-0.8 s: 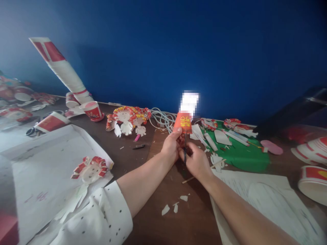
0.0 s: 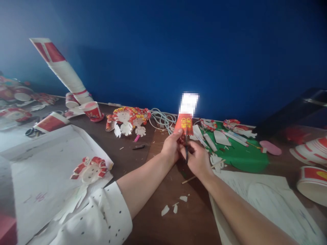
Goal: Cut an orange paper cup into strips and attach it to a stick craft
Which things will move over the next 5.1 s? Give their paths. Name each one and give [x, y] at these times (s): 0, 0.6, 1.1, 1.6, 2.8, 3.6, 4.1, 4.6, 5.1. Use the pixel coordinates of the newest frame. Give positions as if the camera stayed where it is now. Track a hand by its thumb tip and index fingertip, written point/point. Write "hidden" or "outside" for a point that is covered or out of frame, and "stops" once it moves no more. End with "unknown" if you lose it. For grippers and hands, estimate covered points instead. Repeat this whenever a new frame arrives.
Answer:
black-handled scissors: [186, 144] [189, 143] [191, 140] [193, 138] [196, 139] [197, 139] stops
right hand: [181, 147]/[182, 148] [182, 144]/[184, 147] [183, 138]/[185, 146] [186, 135]/[186, 144] [189, 135]/[189, 143] [191, 137]/[191, 143] [191, 137]/[191, 143] [192, 137]/[195, 146] [191, 138]/[194, 146]

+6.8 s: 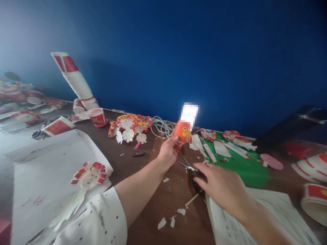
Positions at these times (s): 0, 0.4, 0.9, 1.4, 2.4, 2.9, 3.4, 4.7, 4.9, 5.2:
left hand: [179, 136]/[177, 137] [182, 137]/[180, 137] [184, 139]/[182, 139] [183, 141]/[183, 140] [182, 140]/[181, 139] [182, 140]/[181, 139] [182, 140]/[181, 138] [184, 139]/[182, 137] [183, 138]/[182, 137] [181, 138]/[180, 138]
right hand: [199, 175]/[195, 169] [184, 143]/[183, 141] [188, 142]/[188, 143] [188, 143]/[189, 143] [187, 144]/[186, 143] [187, 144]/[187, 142] [187, 144]/[187, 143] [191, 141]/[192, 145] [197, 137]/[198, 139] [249, 123]/[247, 123]

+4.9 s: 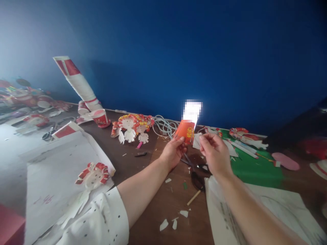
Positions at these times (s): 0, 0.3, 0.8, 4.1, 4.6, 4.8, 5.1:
orange paper cup: [185, 131] [185, 131] [183, 132] hidden hidden hidden [175, 135]
small paper doll with red-yellow hair: [143, 132] [143, 132] [143, 132] [145, 135] [144, 141] stops
right hand: [200, 136]/[201, 139] [258, 120]/[256, 121] [239, 137]/[239, 139] [146, 138]/[146, 139] [143, 147]/[145, 145] [144, 145]/[145, 144] [162, 125]/[163, 123]

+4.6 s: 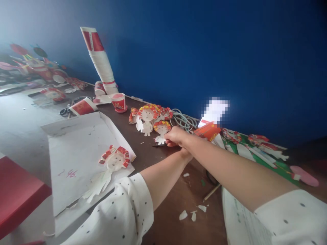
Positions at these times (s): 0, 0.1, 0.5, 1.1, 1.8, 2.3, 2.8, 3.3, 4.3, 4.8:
orange paper cup: hidden hidden [197, 132] [203, 127] [206, 128] [205, 125] [211, 126] [212, 127] [213, 131] [219, 134]
red and white paper cutout: [237, 175] [237, 175] [237, 175] [237, 175] [237, 174] [217, 140] [214, 133] [213, 134] [212, 136] [216, 138]
right hand: [162, 138]/[164, 137] [162, 136]/[163, 136] [193, 120]/[191, 118] [251, 181]/[243, 177] [255, 181]/[251, 187] [221, 144]/[219, 146] [219, 134]/[217, 135] [218, 134]/[217, 137] [233, 126]/[232, 127] [232, 126]/[228, 125]

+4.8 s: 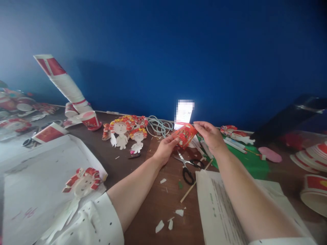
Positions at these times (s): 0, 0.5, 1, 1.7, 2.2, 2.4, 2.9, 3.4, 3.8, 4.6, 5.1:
right hand: [195, 124]/[194, 123] [194, 124]/[185, 124] [193, 124]/[187, 127] [189, 129]/[187, 127] [191, 131]/[188, 124] [191, 133]/[189, 122] [191, 134]/[190, 122] [196, 127]/[189, 122] [195, 128]/[189, 124] [195, 128]/[189, 124] [190, 135]/[188, 123]

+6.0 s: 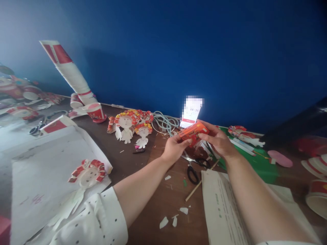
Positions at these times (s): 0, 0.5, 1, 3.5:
left hand: [193, 139]/[193, 135] [192, 138]/[192, 136] [190, 137]/[187, 138] [191, 137]/[190, 132]

